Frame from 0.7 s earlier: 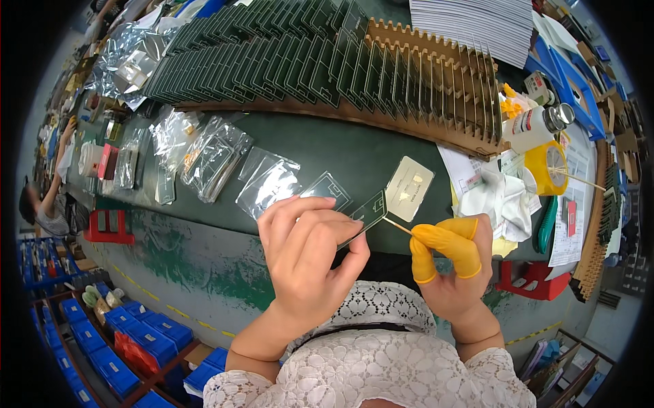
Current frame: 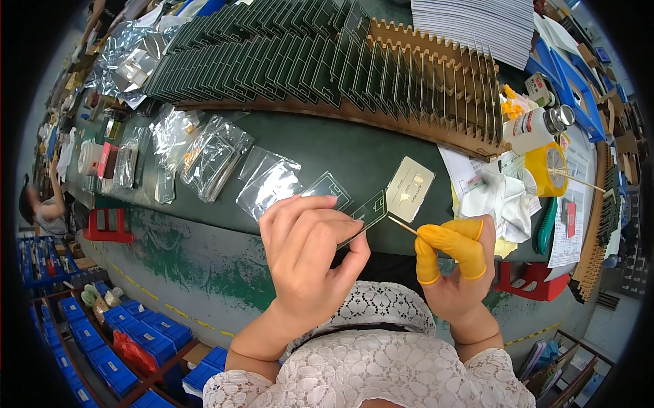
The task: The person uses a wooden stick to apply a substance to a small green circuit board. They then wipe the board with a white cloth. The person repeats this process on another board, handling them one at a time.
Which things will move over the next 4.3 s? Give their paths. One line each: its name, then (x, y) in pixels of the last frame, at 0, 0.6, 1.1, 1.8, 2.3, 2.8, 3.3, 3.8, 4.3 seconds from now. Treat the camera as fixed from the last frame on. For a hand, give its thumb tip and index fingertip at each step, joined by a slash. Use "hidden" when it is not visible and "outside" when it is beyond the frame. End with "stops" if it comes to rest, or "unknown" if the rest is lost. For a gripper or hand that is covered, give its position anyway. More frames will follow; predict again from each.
thin wooden stick: (407, 227) (403, 239) (402, 236) (407, 242) (400, 246) stops
right hand: (413, 243)/(425, 229) (409, 253)/(421, 242) (407, 249)/(419, 238) (409, 253)/(424, 242) (405, 256)/(418, 247) stops

